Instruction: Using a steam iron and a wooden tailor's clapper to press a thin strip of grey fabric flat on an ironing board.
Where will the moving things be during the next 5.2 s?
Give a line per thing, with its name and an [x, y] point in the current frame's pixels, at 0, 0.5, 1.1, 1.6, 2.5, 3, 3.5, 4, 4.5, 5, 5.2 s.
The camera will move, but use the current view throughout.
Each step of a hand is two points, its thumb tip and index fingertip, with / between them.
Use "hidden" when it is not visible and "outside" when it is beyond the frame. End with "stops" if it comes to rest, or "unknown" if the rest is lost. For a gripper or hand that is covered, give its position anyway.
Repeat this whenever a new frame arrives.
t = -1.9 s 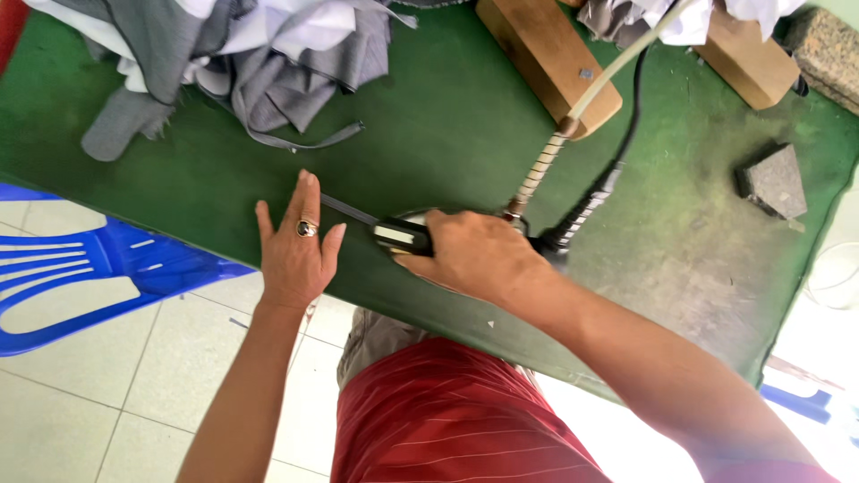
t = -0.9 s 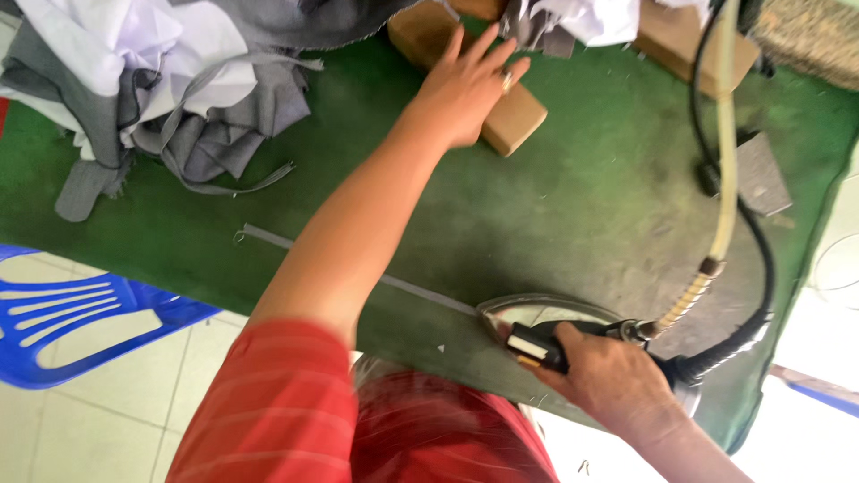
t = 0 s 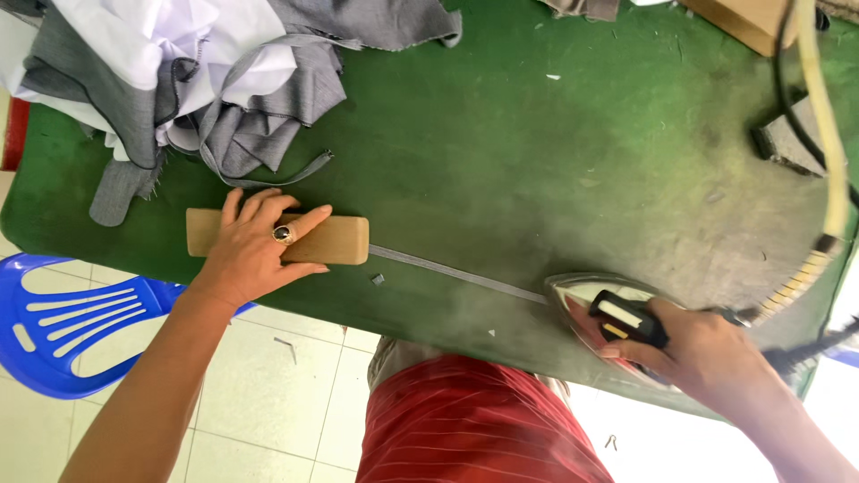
steam iron: [644, 331] [451, 271] [511, 287] [607, 312] [711, 366] [534, 288] [512, 274] [636, 333] [623, 306] [441, 263] [444, 263]
wooden tailor's clapper: [277, 236] [250, 221] [304, 234] [373, 254] [529, 296] [307, 229] [269, 220] [436, 133] stops
thin grey fabric strip: [409, 259] [409, 259] [409, 259] [409, 259] [409, 259] [409, 259] [409, 259] [409, 259] [428, 250] [358, 225] [367, 224]
left hand: [323, 268]/[327, 210] [301, 256]/[307, 196] [348, 277]/[362, 215] [416, 296]/[435, 237] [564, 341]/[593, 280] [361, 258]/[355, 193] [324, 240]/[306, 169] [468, 237]/[444, 190] [487, 315]/[459, 271] [345, 249]/[316, 214] [340, 239]/[320, 204]
right hand: [608, 356]/[659, 339] [379, 300]/[422, 277] [436, 320]/[473, 299] [545, 349]/[570, 323] [671, 364]/[721, 362] [472, 316]/[537, 301] [465, 299]/[521, 274] [601, 328]/[657, 330] [585, 314]/[645, 312] [382, 281]/[430, 261] [381, 286]/[433, 264]

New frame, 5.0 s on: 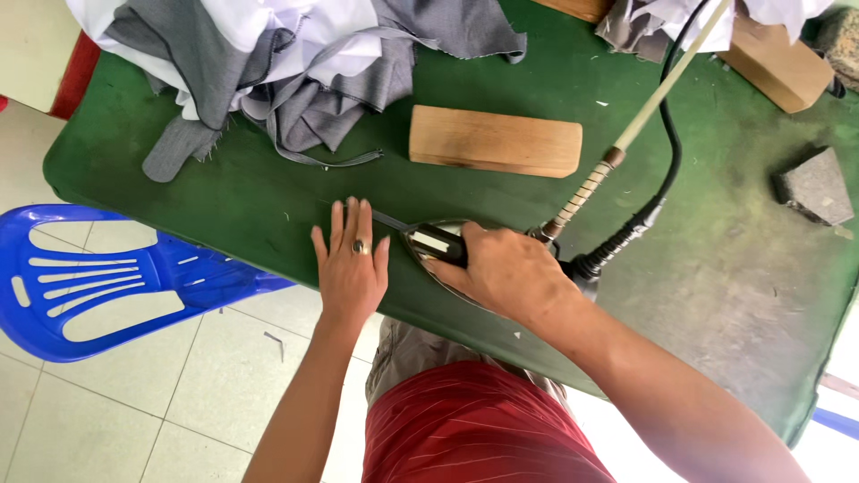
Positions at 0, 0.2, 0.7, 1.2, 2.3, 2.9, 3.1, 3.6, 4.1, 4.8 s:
steam iron: [490, 262] [496, 263] [628, 344] [544, 278] [604, 313] [636, 339] [642, 341] [679, 359] [713, 374] [777, 350]
wooden tailor's clapper: [495, 141] [495, 141] [495, 141] [495, 141] [495, 141] [435, 246] [429, 246] [488, 267] [544, 298] [594, 315]
thin grey fabric strip: [395, 223] [394, 221] [459, 252] [434, 239] [494, 266] stops
left hand: [387, 241]/[366, 203] [382, 232]/[367, 196] [381, 231]/[363, 195] [383, 236]/[361, 195] [445, 187]/[433, 136] [433, 285]/[475, 241] [436, 283]/[461, 242] [490, 302]/[526, 263] [541, 334]/[588, 295] [590, 348]/[628, 311]
right hand: [433, 272]/[478, 260] [431, 276]/[479, 263] [589, 364]/[635, 344] [489, 297]/[536, 283] [562, 338]/[593, 315] [588, 357]/[636, 344] [599, 359]/[635, 346] [646, 378]/[679, 368] [681, 388]/[712, 380] [832, 309]/[821, 351]

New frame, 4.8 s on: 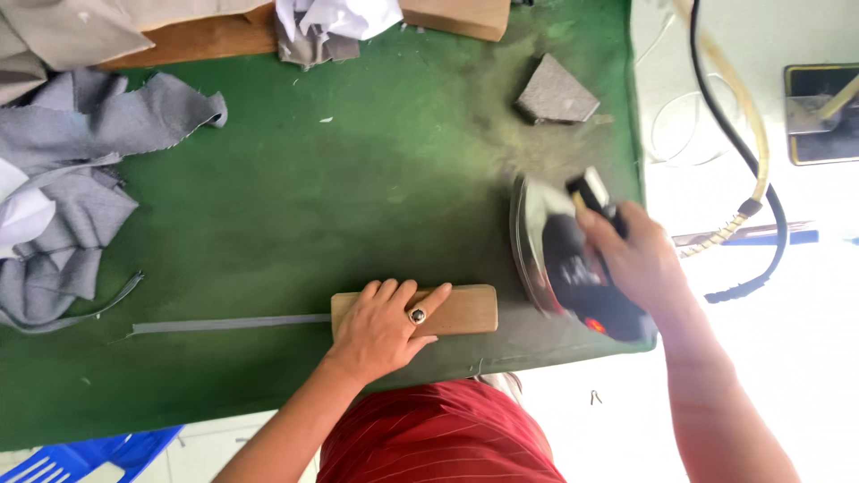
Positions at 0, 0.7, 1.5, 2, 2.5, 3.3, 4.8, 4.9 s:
steam iron: [580, 258] [575, 170] stops
wooden tailor's clapper: [415, 313] [418, 311] [416, 310] [415, 306] [318, 318] [332, 265] [394, 203] [394, 203]
thin grey fabric strip: [302, 319] [302, 319] [302, 319] [316, 318] [236, 321] [292, 317] [319, 268] [323, 268]
left hand: [433, 340]/[444, 291] [442, 337]/[452, 281] [440, 334]/[448, 279] [334, 355]/[301, 308] [236, 346]/[205, 312] [204, 342]/[208, 311] [145, 298]/[144, 309] [144, 297]/[142, 306]
right hand: [581, 211]/[594, 249] [575, 137]/[599, 108] [534, 196]/[587, 166] [415, 331]/[401, 302] [321, 342]/[291, 319] [337, 295]/[306, 260] [452, 254]/[457, 266] [458, 254]/[462, 266]

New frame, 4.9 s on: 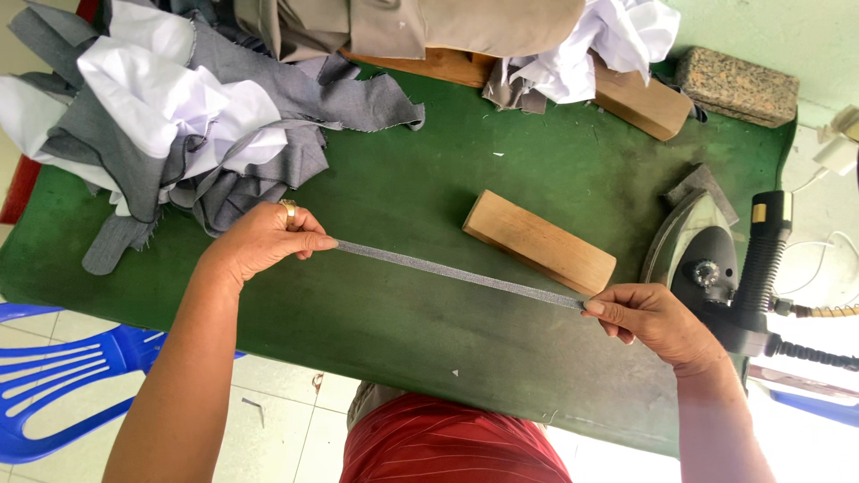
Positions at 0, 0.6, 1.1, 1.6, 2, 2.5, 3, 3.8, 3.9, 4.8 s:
steam iron: [707, 275] [707, 275] [707, 275] [707, 275] [707, 275] [713, 274] [702, 377] [628, 389] [621, 382] [595, 381]
wooden tailor's clapper: [540, 243] [540, 243] [551, 210] stops
thin grey fabric strip: [459, 274] [506, 157] stops
thin grey fabric strip: [208, 168] [208, 168] [219, 189] [373, 264] [426, 323] [417, 313] [410, 311] [408, 324] [406, 318] [397, 317]
left hand: [333, 243]/[323, 250] [320, 192]/[305, 190] [270, 237]/[270, 230] [460, 346]/[461, 344] [322, 286]/[328, 285] [459, 365]/[470, 344] [511, 340]/[505, 333] [504, 340]/[492, 344] [504, 339]/[491, 344] [421, 322]/[414, 328]
right hand: [589, 307]/[586, 319] [580, 246]/[586, 219] [517, 253]/[542, 216] [469, 323]/[468, 324] [530, 348]/[533, 344] [749, 243]/[767, 251] [710, 350]/[734, 400] [588, 413]/[615, 400] [580, 405]/[605, 392] [554, 398]/[585, 387]

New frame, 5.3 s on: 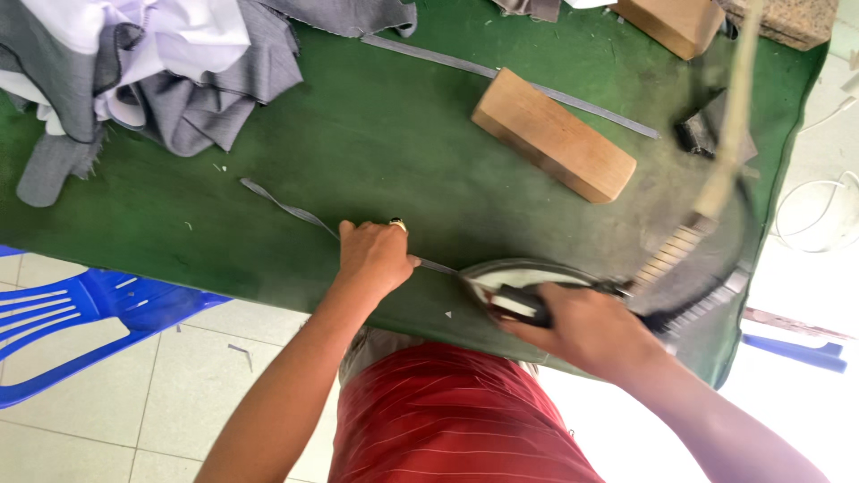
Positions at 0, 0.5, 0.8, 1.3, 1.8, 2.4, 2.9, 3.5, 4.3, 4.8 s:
steam iron: [557, 306] [480, 278] [422, 270] [414, 274] [519, 283] [542, 287] [600, 308] [571, 313] [391, 267] [374, 261]
thin grey fabric strip: [378, 252] [380, 251] [333, 241] [339, 236] [375, 247] [375, 247] [390, 256] [389, 257] [314, 244] [315, 240]
left hand: [411, 261]/[398, 255] [335, 249]/[328, 250] [273, 230]/[282, 220] [305, 259]/[303, 236] [476, 331]/[472, 306] [571, 324]/[540, 304] [453, 312]/[418, 254] [360, 281]/[364, 247] [234, 228]/[235, 218] [285, 216]/[270, 232]
right hand: [509, 332]/[547, 319] [434, 309]/[474, 288] [367, 296]/[414, 270] [362, 294]/[408, 264] [478, 295]/[517, 275] [497, 304]/[534, 283] [555, 319]/[598, 315] [530, 321]/[571, 322] [351, 288]/[400, 267] [317, 287]/[367, 258]

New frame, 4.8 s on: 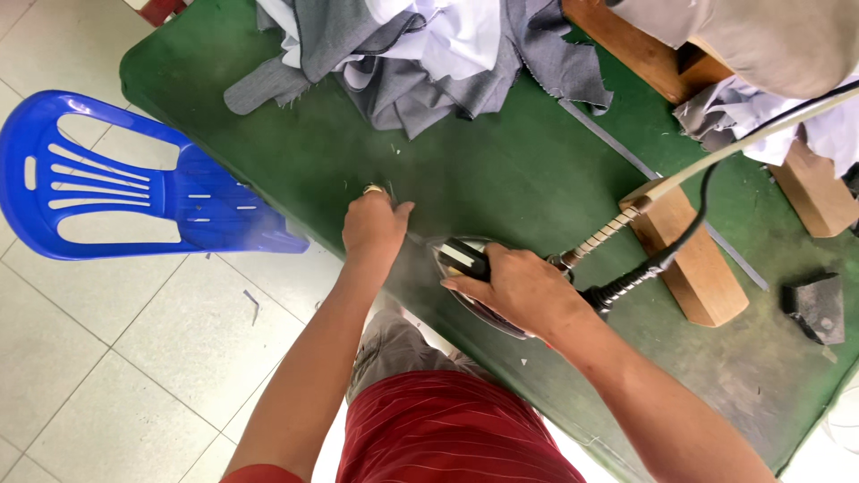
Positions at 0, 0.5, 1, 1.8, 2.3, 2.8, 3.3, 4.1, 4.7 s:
steam iron: [507, 287] [503, 284] [577, 349] [659, 420] [665, 437] [755, 406] [816, 370] [832, 375] [832, 375]
wooden tailor's clapper: [683, 252] [683, 252] [683, 252] [679, 244] [489, 290] [572, 356] [618, 274] [625, 272] [625, 272]
thin grey fabric strip: [423, 240] [419, 224] [462, 257] [516, 288] [516, 288] [516, 288] [516, 288] [549, 237] [472, 274]
left hand: [411, 208]/[391, 217] [385, 196]/[383, 187] [382, 189]/[378, 187] [672, 275]/[728, 258] [497, 331]/[532, 302] [576, 393]/[623, 372] [604, 289]/[667, 287] [612, 192]/[584, 128] [438, 226]/[420, 195]
right hand: [452, 287]/[492, 280] [452, 277]/[494, 272] [550, 349]/[586, 350] [628, 422]/[668, 435] [643, 433]/[671, 443] outside/[839, 420] outside [592, 349]/[602, 338] [573, 358]/[575, 363]

